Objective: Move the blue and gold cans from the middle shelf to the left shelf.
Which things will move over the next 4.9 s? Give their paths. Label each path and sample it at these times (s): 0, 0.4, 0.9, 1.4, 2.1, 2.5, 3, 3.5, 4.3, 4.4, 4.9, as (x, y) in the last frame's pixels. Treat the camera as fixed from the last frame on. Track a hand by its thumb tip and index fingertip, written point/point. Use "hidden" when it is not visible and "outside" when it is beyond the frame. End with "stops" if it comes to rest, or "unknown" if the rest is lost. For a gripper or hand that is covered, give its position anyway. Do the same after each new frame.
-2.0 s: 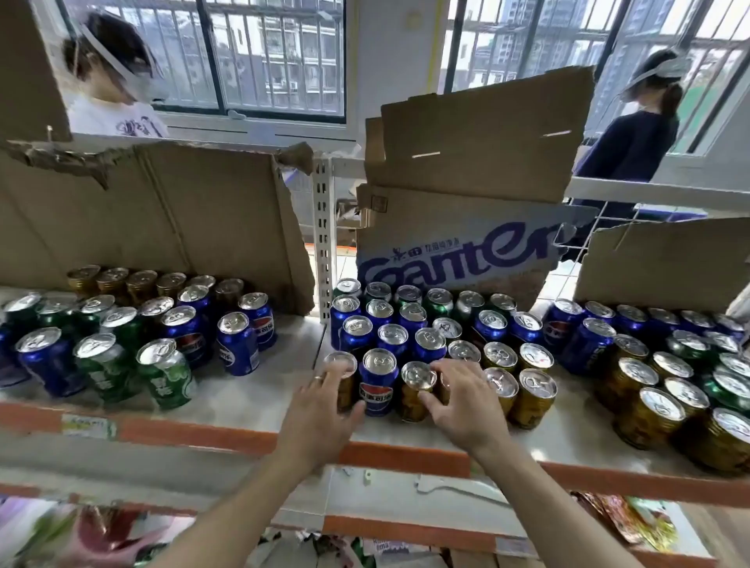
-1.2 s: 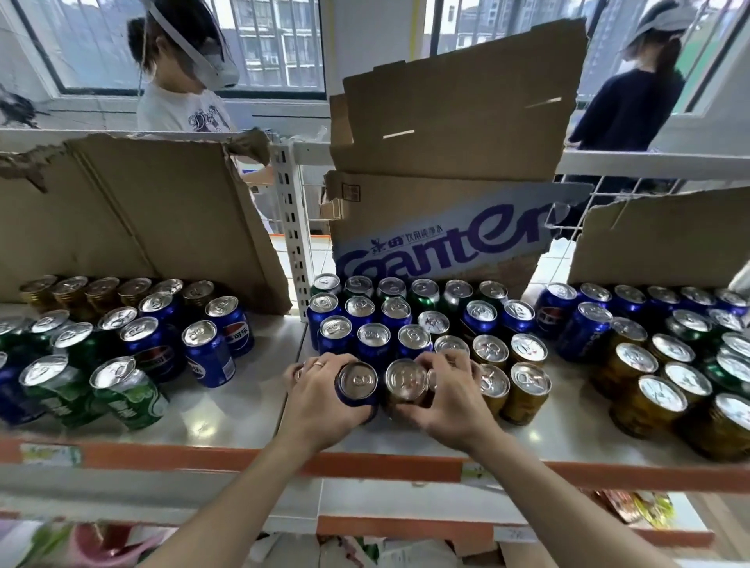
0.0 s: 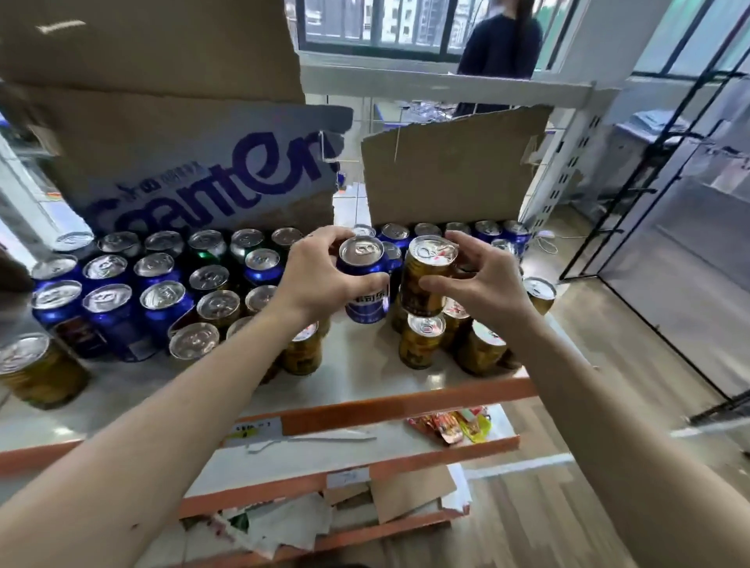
blue Pepsi can: (363, 281) (370, 291) (380, 305) (373, 305) stops
gold Red Bull can: (428, 275) (434, 273) (436, 276) (411, 277) outside outside outside outside outside outside outside
left hand: (384, 278)/(357, 238) (393, 295)/(368, 258) (399, 310)/(378, 280) (363, 289)/(354, 260) outside outside outside outside outside outside outside
right hand: (422, 287)/(445, 233) (432, 284)/(448, 237) (436, 286)/(446, 241) (407, 286)/(417, 237) outside outside outside outside outside outside outside

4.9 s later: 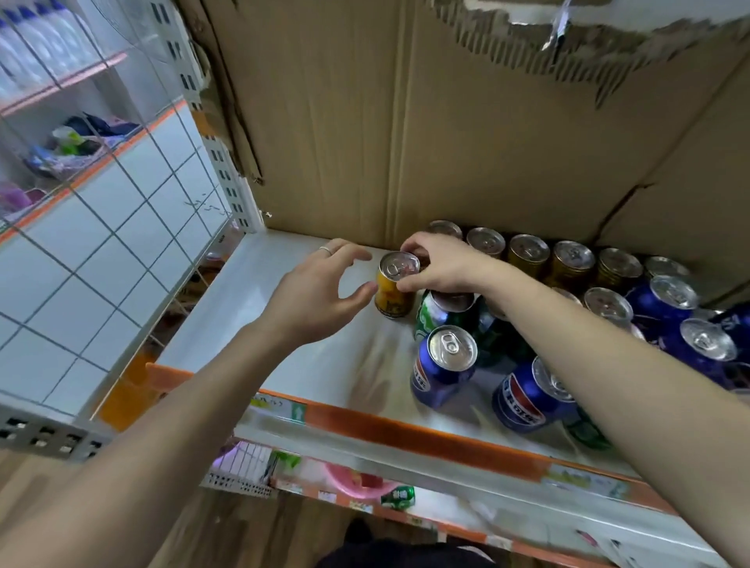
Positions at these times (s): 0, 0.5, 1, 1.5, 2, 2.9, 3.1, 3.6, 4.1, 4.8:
blue Pepsi can: (442, 365) (444, 363) (413, 362) (363, 282) (367, 265) outside outside outside outside outside
green Sprite can: (444, 312) (449, 303) (446, 305) (435, 311) (473, 248) outside outside outside outside outside
left hand: (376, 281)/(371, 255) (462, 391)/(448, 318) (430, 381)/(416, 327) (360, 263)/(366, 262) (363, 212)/(392, 229) outside outside outside outside outside
right hand: (397, 287)/(401, 250) (448, 301)/(447, 266) (435, 306)/(449, 268) (420, 310)/(441, 268) (487, 242)/(500, 203) outside unknown

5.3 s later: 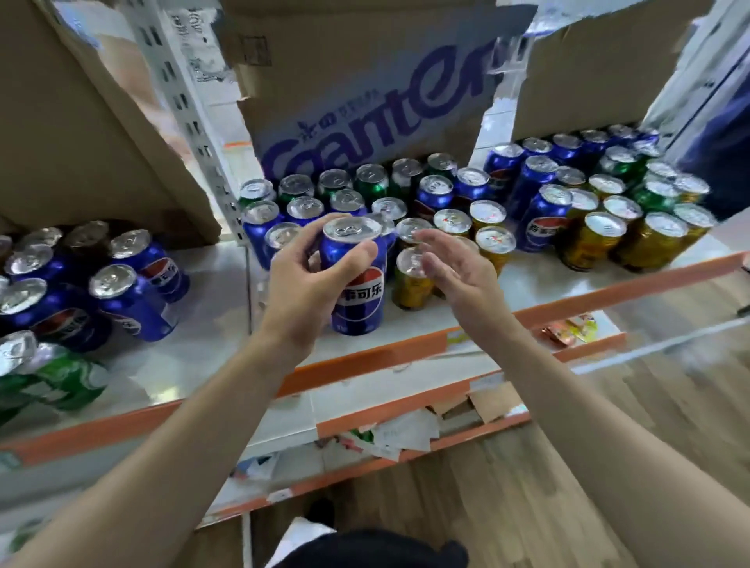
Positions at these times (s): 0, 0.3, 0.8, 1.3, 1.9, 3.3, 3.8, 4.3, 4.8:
blue Pepsi can: (354, 275) (495, 276) (587, 270) (566, 257) (570, 246) stops
green Sprite can: (655, 196) (655, 196) (655, 196) (655, 196) (655, 196) (712, 146) (674, 158) (553, 220) (401, 290)
gold Red Bull can: (686, 230) (686, 230) (686, 230) (686, 230) (686, 230) (737, 173) (705, 149) (615, 177) (489, 247)
left hand: (373, 252)/(355, 221) (532, 264)/(506, 226) (631, 264)/(600, 227) (601, 252)/(573, 220) (609, 244)/(573, 214) outside/(704, 109) (719, 116)/(664, 111) (598, 180)/(536, 174) (430, 266)/(381, 236)
right hand: (420, 256)/(415, 236) (588, 260)/(566, 241) (709, 257)/(678, 240) (652, 245)/(654, 219) (670, 240)/(666, 213) outside (732, 141)/(726, 107) (641, 170)/(608, 137) (494, 247)/(482, 201)

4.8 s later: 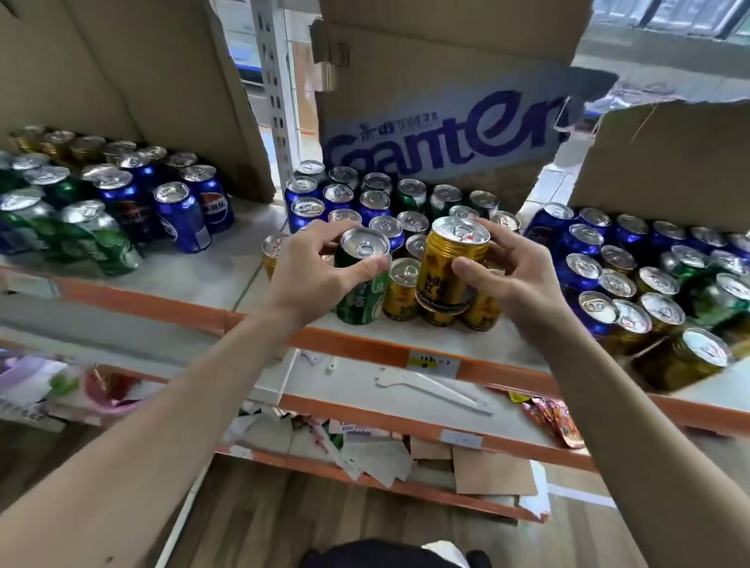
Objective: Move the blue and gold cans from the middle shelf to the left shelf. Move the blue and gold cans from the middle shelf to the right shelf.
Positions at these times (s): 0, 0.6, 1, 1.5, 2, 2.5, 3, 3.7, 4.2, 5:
green Sprite can: (362, 276) (374, 300) stops
gold Red Bull can: (451, 266) (444, 280) (441, 265) (326, 217) (130, 216) (135, 247) (147, 255) (153, 251) stops
left hand: (385, 258)/(362, 221) (389, 304)/(367, 267) (382, 296)/(365, 255) (259, 242)/(236, 210) (47, 242)/(22, 204) (31, 254)/(22, 221) (66, 247)/(59, 218) (255, 236)/(255, 201) (379, 228)/(374, 193) (394, 246)/(382, 216)
right hand: (452, 265)/(461, 221) (445, 283)/(450, 244) (440, 267)/(446, 229) (324, 218)/(328, 174) (115, 222)/(125, 179) (129, 258)/(135, 222) (136, 274)/(159, 232) (296, 239)/(310, 194) (423, 245)/(436, 221) (403, 243)/(429, 238)

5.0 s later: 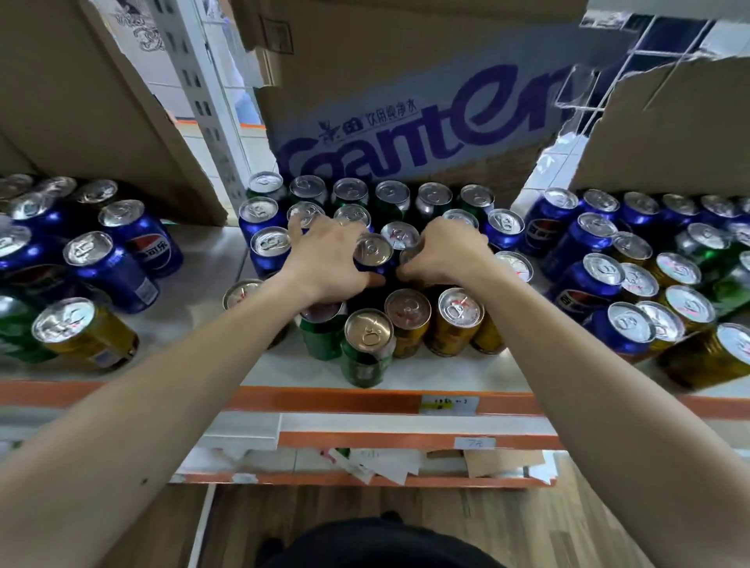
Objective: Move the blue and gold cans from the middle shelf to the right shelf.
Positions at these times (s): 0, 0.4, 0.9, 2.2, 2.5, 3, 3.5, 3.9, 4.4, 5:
blue Pepsi can: (373, 260) (354, 194) (388, 292) outside outside outside outside outside outside outside
gold Red Bull can: (416, 267) (441, 233) (504, 340) outside outside outside outside outside outside (386, 475)
left hand: (386, 278)/(365, 240) (370, 188)/(354, 146) (401, 264)/(407, 244) outside outside outside outside outside (735, 346)/(692, 295) (277, 485)/(230, 415)
right hand: (396, 274)/(427, 263) (440, 222)/(456, 180) (540, 305)/(558, 292) outside outside outside outside outside outside (355, 423)/(354, 347)

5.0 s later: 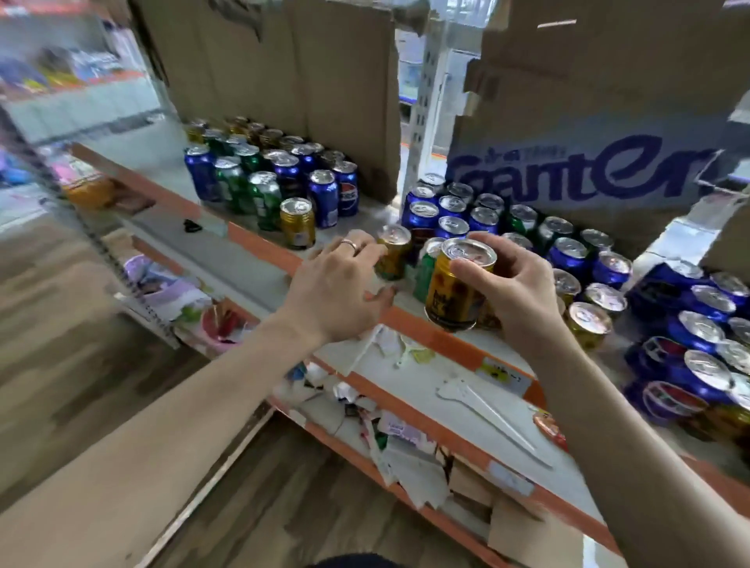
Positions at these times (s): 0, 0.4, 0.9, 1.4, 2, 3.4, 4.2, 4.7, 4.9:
gold Red Bull can: (298, 223) (298, 223) (298, 223) (301, 215) (299, 207) (303, 223) (303, 223) hidden hidden
gold Red Bull can: (459, 285) (312, 247) (316, 206) (328, 213) (324, 217) (332, 224) (332, 224) (332, 224) hidden
left hand: (393, 286)/(379, 253) (248, 259)/(240, 236) (251, 220)/(245, 204) (301, 229)/(290, 207) (291, 220)/(292, 198) (524, 311)/(528, 280) (563, 268)/(559, 243) (574, 265)/(570, 232) (574, 266)/(565, 232)
right hand: (451, 266)/(465, 236) (292, 234)/(317, 207) (303, 202)/(320, 178) (313, 213)/(328, 192) (309, 212)/(331, 194) (577, 325)/(610, 298) (602, 287)/(624, 264) (580, 293)/(602, 294) (577, 298)/(599, 299)

